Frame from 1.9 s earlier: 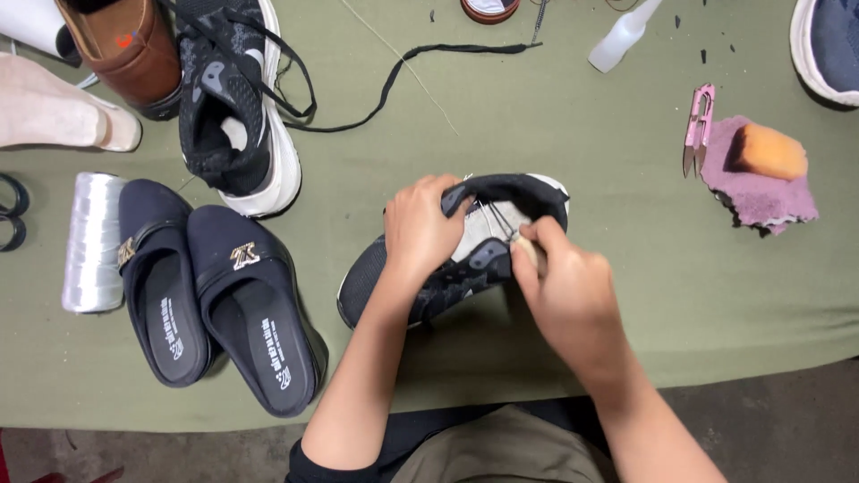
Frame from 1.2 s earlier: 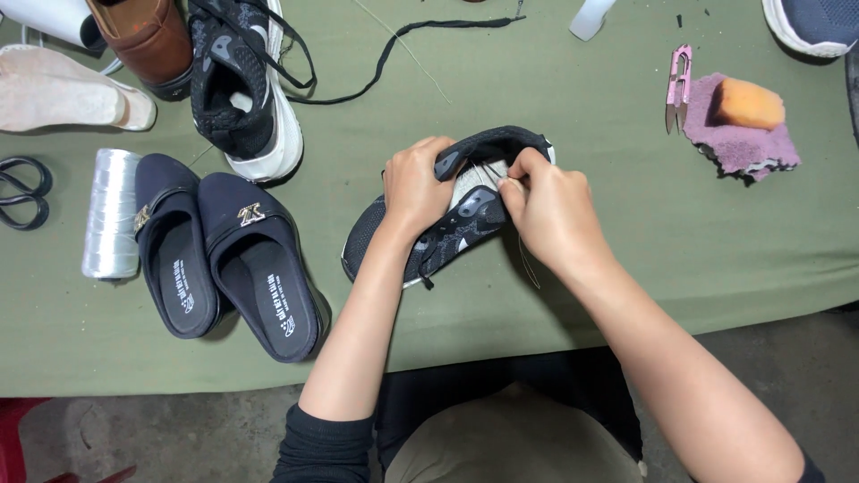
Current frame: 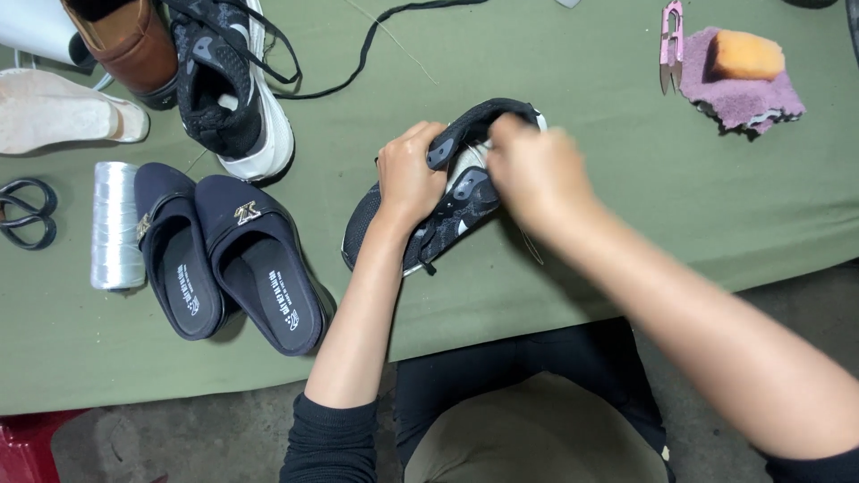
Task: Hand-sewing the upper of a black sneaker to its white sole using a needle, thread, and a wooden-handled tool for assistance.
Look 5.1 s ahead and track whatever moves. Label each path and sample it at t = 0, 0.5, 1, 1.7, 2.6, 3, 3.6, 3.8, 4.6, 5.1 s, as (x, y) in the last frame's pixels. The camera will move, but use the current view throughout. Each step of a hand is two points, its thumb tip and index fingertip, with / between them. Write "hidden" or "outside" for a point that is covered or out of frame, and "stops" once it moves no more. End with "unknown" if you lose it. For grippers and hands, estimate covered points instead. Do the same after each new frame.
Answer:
black sneaker with white sole: (447, 192) (446, 192) (448, 200) (446, 195) (446, 194) (446, 194) (449, 191) (448, 191) (474, 215) (459, 199)
wooden-handled sewing awl: (492, 153) (491, 160) (490, 168) (490, 159) (485, 140) (485, 137) (488, 138) (488, 136) (539, 235) (527, 191)
left hand: (437, 157)/(452, 139) (438, 156)/(451, 139) (435, 158)/(453, 135) (438, 157)/(450, 141) (433, 159)/(448, 144) (432, 161)/(449, 144) (432, 160)/(449, 143) (431, 161)/(449, 143) (467, 206)/(485, 177) (453, 174)/(473, 150)
right hand: (497, 153)/(496, 146) (500, 169)/(500, 163) (492, 169)/(502, 164) (504, 177)/(495, 151) (520, 165)/(495, 138) (519, 162)/(490, 136) (514, 160)/(490, 142) (510, 153)/(493, 137) (537, 245)/(548, 225) (538, 220)/(551, 195)

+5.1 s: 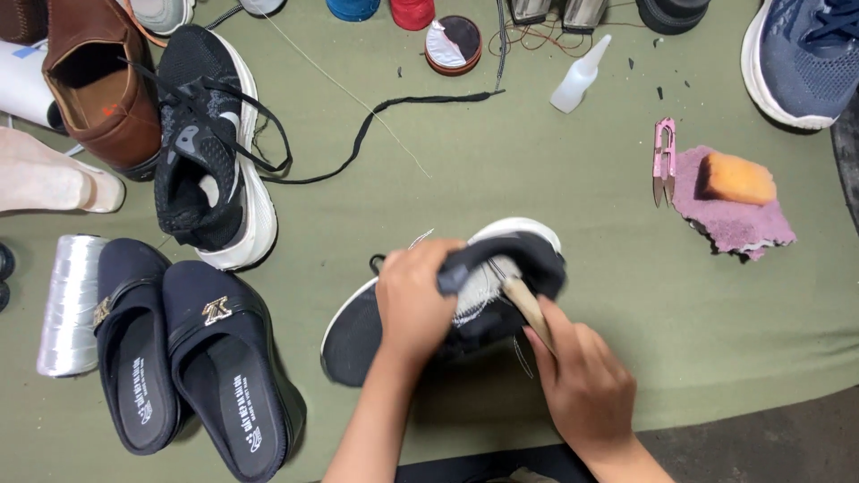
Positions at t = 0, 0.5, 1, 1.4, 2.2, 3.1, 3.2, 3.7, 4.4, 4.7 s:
black sneaker with white sole: (450, 303) (445, 297) (445, 296) (447, 291) (474, 337) (456, 301) stops
wooden-handled sewing awl: (521, 298) (506, 284) (505, 280) (507, 265) (547, 354) (510, 266) (508, 263) (513, 292) (514, 278) (514, 281)
left hand: (444, 276)/(466, 253) (441, 261)/(461, 241) (438, 257)/(460, 243) (433, 254)/(457, 239) (495, 318)/(507, 296) (452, 265)/(459, 257) (447, 263)/(456, 252) (459, 255)/(454, 253) (461, 243)/(451, 250) (462, 243)/(452, 248)
right hand: (531, 330)/(546, 305) (510, 313)/(518, 275) (513, 302)/(513, 267) (514, 271)/(506, 254) (543, 369)/(561, 332) (502, 285)/(500, 263) (501, 279)/(500, 260) (507, 316)/(547, 320) (535, 307)/(550, 348) (538, 307)/(551, 348)

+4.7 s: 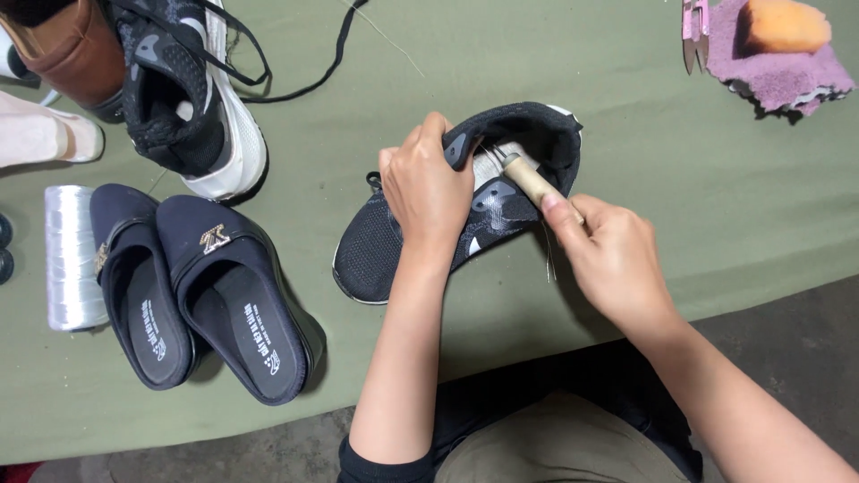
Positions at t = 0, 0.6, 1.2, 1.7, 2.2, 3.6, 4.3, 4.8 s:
black sneaker with white sole: (462, 207) (463, 207) (478, 222) (496, 238) (498, 237) (493, 249) (495, 244) (481, 237)
wooden-handled sewing awl: (525, 178) (524, 190) (559, 226) hidden hidden hidden hidden hidden
white sewing thread: (549, 255) (549, 255) (549, 255) (549, 255) (506, 181) (507, 171) (517, 184) (497, 166)
left hand: (463, 146)/(452, 150) (462, 144)/(452, 151) (473, 224)/(498, 170) (508, 214)/(492, 198) (513, 187)/(492, 191) (509, 169)/(514, 145) (472, 208)/(496, 219) (483, 168)/(479, 180)
right hand: (553, 202)/(571, 246) (538, 221)/(571, 248) (586, 244)/(591, 228) (576, 267)/(574, 269) (568, 272)/(568, 252) (562, 278)/(568, 251) (561, 278)/(563, 268) (559, 258)/(555, 270)

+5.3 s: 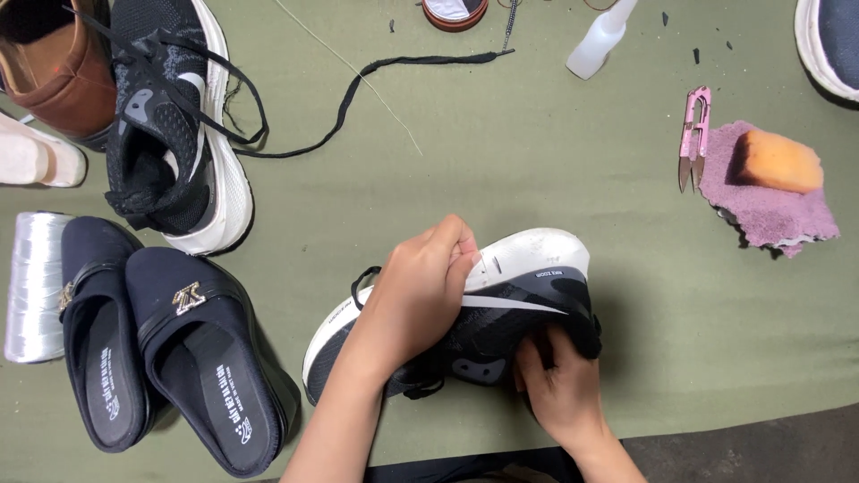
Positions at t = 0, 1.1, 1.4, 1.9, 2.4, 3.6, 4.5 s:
black sneaker with white sole: (459, 319) (462, 327) (463, 323) (471, 334) (468, 328) (461, 320) (453, 306)
white sewing thread: (481, 260) (502, 267) (504, 268) (516, 290) (512, 277) (499, 278) (479, 257)
left hand: (460, 254)/(461, 267) (498, 262)/(497, 272) (499, 253)/(503, 269) (474, 279)/(485, 304) (511, 258)/(503, 272) (461, 298)/(492, 278) (441, 276)/(475, 262)
right hand: (530, 339)/(531, 361) (534, 348)/(534, 360) (530, 345)/(534, 359) (543, 348)/(540, 377) (541, 348)/(541, 378) (527, 341)/(527, 345) (514, 321)/(512, 323)

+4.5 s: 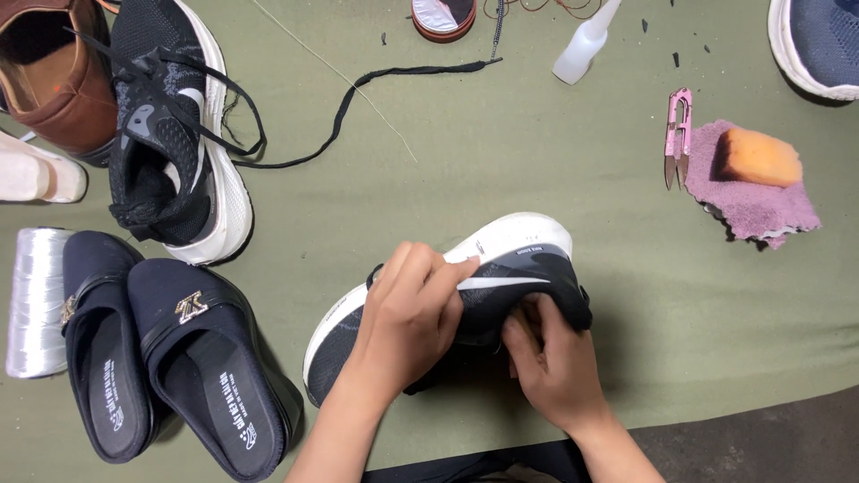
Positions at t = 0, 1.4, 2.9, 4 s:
white sewing thread: (474, 256) (435, 253) stops
left hand: (438, 277)/(471, 262) (464, 269)/(478, 275) (474, 270)/(482, 279) (466, 271)/(480, 283)
right hand: (511, 319)/(509, 321) (514, 343)/(521, 328) (519, 357)/(539, 333) (522, 349)/(534, 320)

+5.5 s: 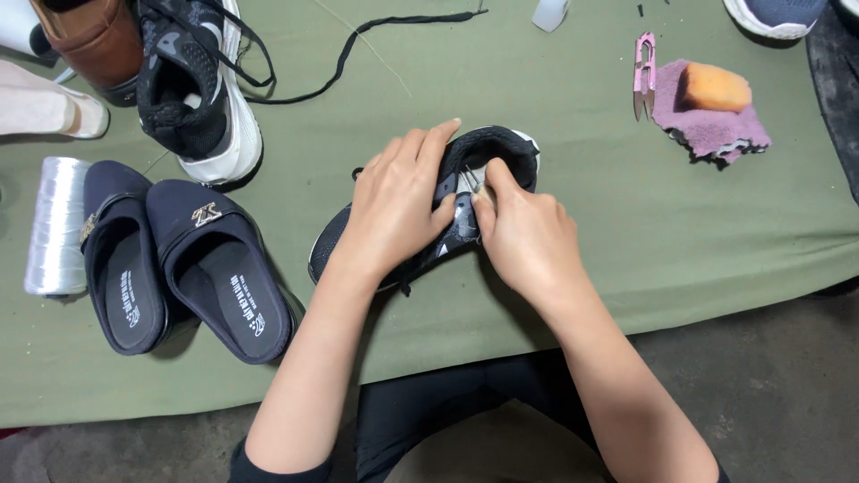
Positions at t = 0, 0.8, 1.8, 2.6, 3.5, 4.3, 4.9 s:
white sewing thread: hidden hidden (461, 174) (463, 174) (480, 221) (476, 215) (477, 213)
left hand: (445, 192)/(450, 131) (450, 162)/(441, 142) (454, 137)/(436, 136) (457, 134)/(433, 138) (451, 141)/(433, 131) (452, 141)/(436, 141) (451, 143)/(438, 138)
right hand: (478, 200)/(490, 195) (479, 196)/(489, 195) (482, 190)/(499, 193) (479, 194)/(498, 183) (491, 198)/(513, 193) (502, 201)/(505, 191) (493, 204)/(506, 188)

